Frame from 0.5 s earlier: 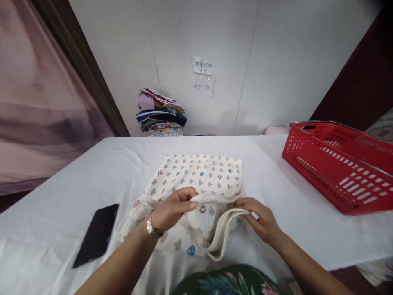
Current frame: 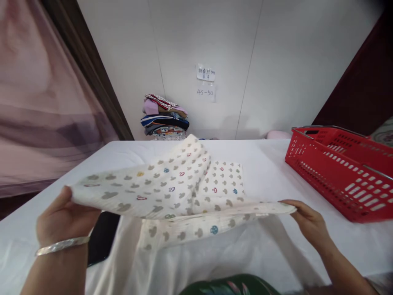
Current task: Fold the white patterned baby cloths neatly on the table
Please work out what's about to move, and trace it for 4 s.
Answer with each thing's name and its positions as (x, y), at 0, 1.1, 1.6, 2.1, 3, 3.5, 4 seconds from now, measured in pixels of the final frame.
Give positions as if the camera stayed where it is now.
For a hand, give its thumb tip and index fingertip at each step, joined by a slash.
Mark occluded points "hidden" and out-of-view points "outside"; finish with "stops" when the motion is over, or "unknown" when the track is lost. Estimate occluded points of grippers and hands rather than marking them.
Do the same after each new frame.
white mushroom-print baby cloth: (181, 190) (203, 208) (210, 207) (215, 206) (227, 196) (238, 209) (201, 164)
left hand: (75, 189)/(86, 182) (179, 193)/(181, 199) unknown
right hand: (286, 210)/(282, 205) (212, 209)/(210, 218) unknown

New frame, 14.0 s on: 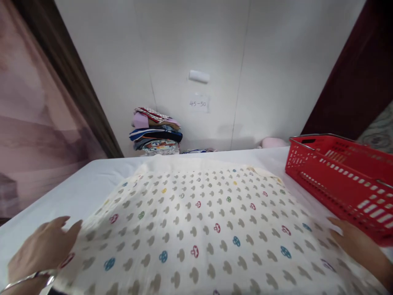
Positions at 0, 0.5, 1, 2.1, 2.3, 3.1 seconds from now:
white mushroom-print baby cloth: (203, 210) (195, 210) (189, 198) (193, 218) (194, 225) (190, 225)

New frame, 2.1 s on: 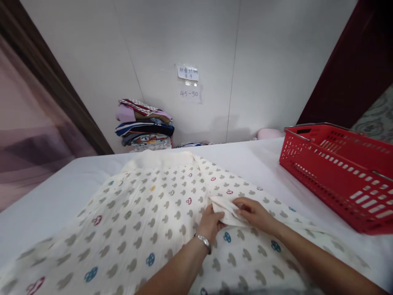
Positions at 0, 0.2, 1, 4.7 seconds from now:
white mushroom-print baby cloth: (181, 217) (183, 224) (178, 225) (192, 213)
left hand: (226, 214)/(222, 203) (225, 219)/(222, 211) (225, 213)/(217, 209) (175, 169)/(181, 165)
right hand: (238, 213)/(232, 205) (228, 208)/(226, 207) (229, 213)/(225, 216) unknown

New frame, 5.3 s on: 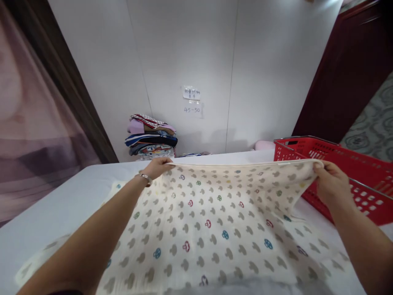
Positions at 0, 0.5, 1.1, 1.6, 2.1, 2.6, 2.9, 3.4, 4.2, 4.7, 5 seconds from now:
white mushroom-print baby cloth: (206, 221) (203, 239) (210, 244) (211, 237) (208, 238) (208, 235) stops
left hand: (174, 167)/(172, 168) (190, 198)/(185, 198) (205, 230)/(204, 225) (155, 239)/(161, 233) (117, 257)/(133, 239) (123, 242)/(125, 248) (130, 231)/(126, 231) (125, 246)/(116, 249) (120, 248)/(116, 247) (123, 257)/(111, 261) (123, 260)/(115, 269)
right hand: (309, 165)/(308, 164) (273, 176)/(270, 173) (223, 227)/(227, 231) unknown

